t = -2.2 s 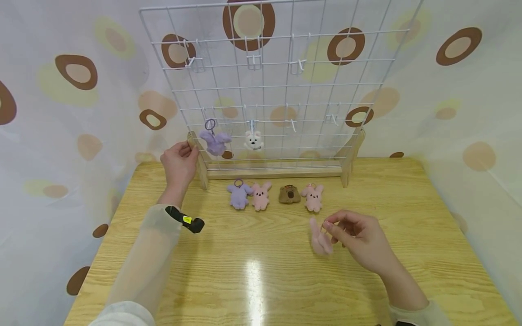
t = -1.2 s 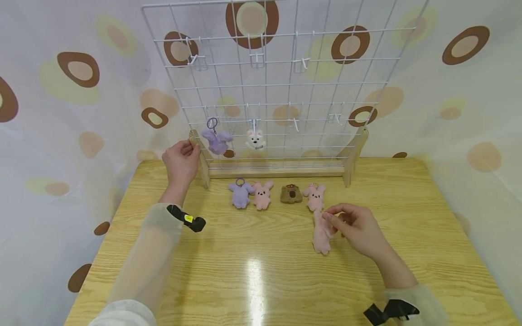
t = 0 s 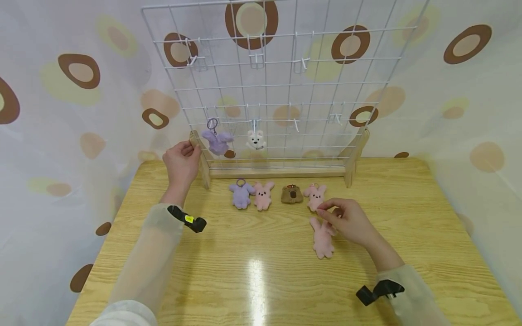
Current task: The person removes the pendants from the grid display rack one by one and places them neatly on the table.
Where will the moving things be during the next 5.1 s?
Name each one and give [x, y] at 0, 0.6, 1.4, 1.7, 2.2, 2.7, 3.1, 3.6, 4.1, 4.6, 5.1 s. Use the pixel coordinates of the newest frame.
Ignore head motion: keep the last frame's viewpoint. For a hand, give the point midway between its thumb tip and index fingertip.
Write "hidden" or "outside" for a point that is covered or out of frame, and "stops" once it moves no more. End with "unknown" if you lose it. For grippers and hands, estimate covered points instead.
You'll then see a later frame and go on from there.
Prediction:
right hand: [322, 210] [320, 209] [319, 205] [310, 194] [285, 170] [263, 147] [261, 138] [258, 131] [255, 130] [255, 130] [258, 134]

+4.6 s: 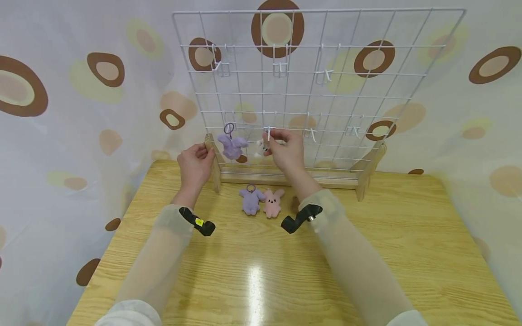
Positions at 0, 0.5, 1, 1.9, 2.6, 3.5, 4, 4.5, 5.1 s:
white plush bear pendant: [263, 148] [267, 154] [265, 159] [266, 165] [275, 184] [289, 209] [298, 224] [304, 233] [307, 243]
right hand: [271, 136] [274, 141] [273, 145] [272, 151] [282, 170] [298, 196] [307, 210] [312, 220] [315, 229]

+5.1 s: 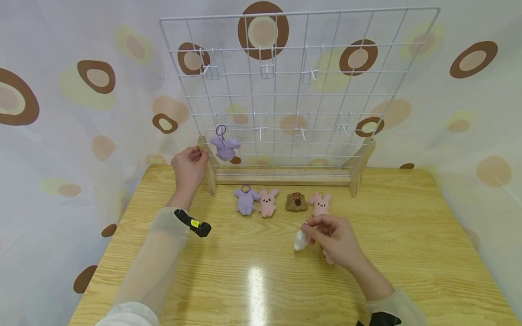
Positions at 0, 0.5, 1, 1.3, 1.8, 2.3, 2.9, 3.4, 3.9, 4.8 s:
right hand: [309, 226] [309, 233] [306, 227] [304, 222] [302, 218] [302, 218] [303, 217] [301, 217] [303, 211] [278, 168]

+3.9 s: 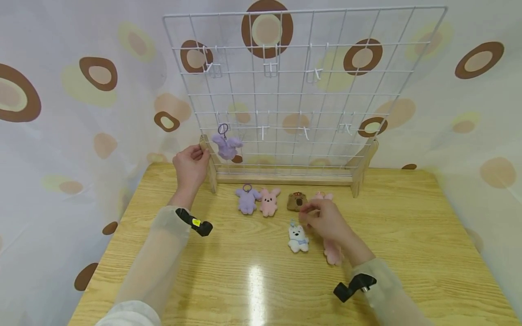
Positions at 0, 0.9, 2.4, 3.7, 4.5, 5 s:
purple plush pendant: [227, 147] [227, 147] [223, 147] [222, 155] [248, 171] [259, 192]
right hand: [305, 211] [280, 168] [230, 135] [231, 134] [257, 149] [267, 172]

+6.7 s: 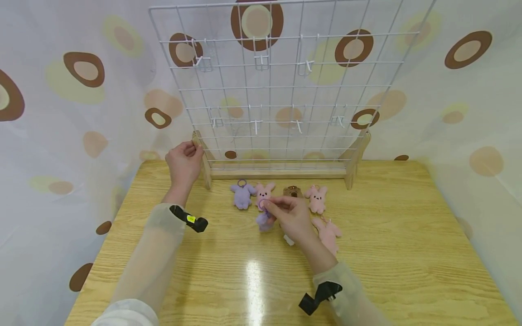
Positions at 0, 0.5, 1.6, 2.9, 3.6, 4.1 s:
purple plush pendant: [265, 220] [268, 221] [267, 232] [264, 228] stops
right hand: [271, 202] [274, 203] [274, 214] [273, 211] stops

